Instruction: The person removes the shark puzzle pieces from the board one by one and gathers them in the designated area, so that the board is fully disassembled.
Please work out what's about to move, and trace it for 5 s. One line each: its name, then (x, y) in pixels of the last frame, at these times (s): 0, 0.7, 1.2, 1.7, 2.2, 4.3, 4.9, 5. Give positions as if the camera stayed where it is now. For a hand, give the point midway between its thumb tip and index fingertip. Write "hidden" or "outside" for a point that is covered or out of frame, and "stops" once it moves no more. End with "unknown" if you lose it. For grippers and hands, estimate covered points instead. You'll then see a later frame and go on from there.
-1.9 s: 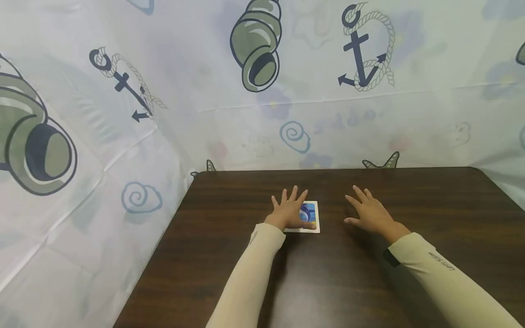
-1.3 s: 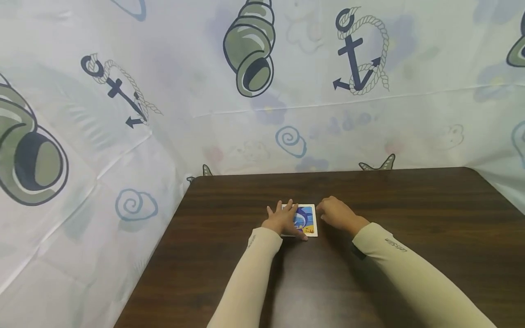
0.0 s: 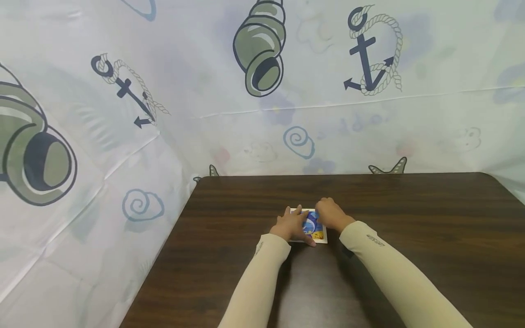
light blue corner puzzle piece: (317, 215) (320, 214) (318, 217) (319, 218) (320, 215) (387, 217) stops
right hand: (310, 218) (312, 215) (311, 217) (313, 220) (314, 218) (382, 217) (364, 208) (347, 207)

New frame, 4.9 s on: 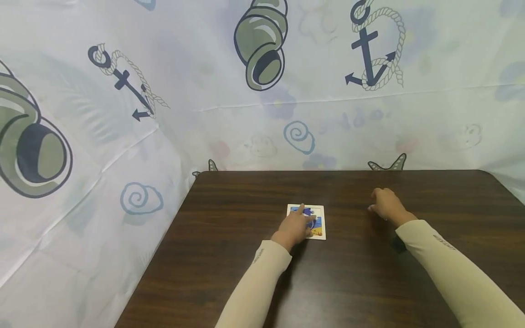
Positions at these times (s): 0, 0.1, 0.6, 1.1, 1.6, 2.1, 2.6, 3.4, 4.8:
dark blue shark-fin puzzle piece: (308, 211) (308, 211) (308, 211) (306, 212) (306, 212) (306, 211) (306, 211) (361, 210) (361, 214)
left hand: (307, 224) (304, 222) (295, 220) (294, 221) unknown
right hand: (362, 205) (345, 204) (305, 212) (302, 215) (302, 215) (304, 215) (302, 212) (358, 208) (293, 211)

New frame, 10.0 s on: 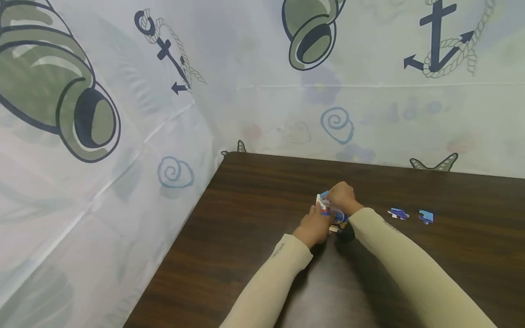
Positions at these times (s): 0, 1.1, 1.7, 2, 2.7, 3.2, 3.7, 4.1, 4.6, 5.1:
blue and pink corner puzzle piece: (325, 198) (368, 208) hidden hidden hidden hidden hidden hidden hidden (370, 209)
blue shark-tail puzzle piece: hidden (348, 216) (349, 216) (348, 216) (347, 215) (348, 214) (349, 213) (348, 214) (355, 208) (429, 227)
right hand: (320, 197) (359, 206) (343, 215) (342, 216) (343, 215) (342, 211) (342, 210) (342, 211) (352, 206) (423, 225)

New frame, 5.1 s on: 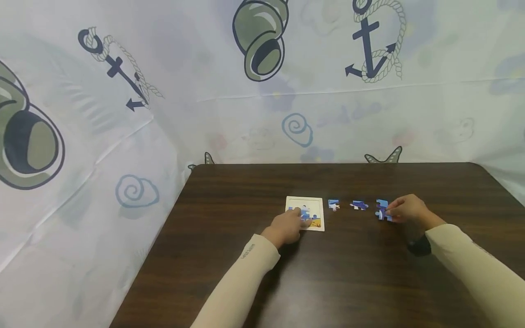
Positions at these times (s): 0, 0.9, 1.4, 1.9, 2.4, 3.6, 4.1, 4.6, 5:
blue and white shark-body puzzle piece: (305, 213) (305, 213) (305, 213) (302, 213) (301, 211) (353, 214) (364, 223) stops

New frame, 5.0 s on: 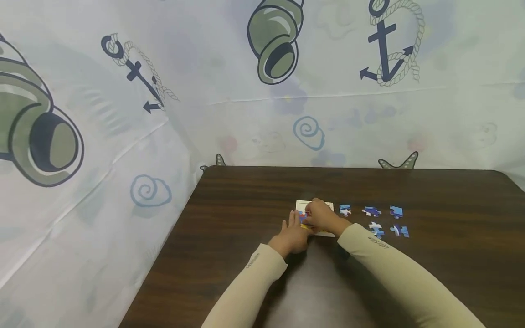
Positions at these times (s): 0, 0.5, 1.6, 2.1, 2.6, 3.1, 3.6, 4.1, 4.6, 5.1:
blue and red edge puzzle piece: (304, 217) (303, 218) (328, 204) (350, 223) stops
yellow and blue corner puzzle piece: (327, 227) (327, 227) (327, 227) (327, 227) (327, 227) (327, 227) (327, 227) (326, 226) (324, 226) (381, 238)
right hand: (298, 217) (298, 218) (320, 205) (346, 222) (344, 225) (346, 225) (339, 218) (316, 225) (319, 222) (371, 232)

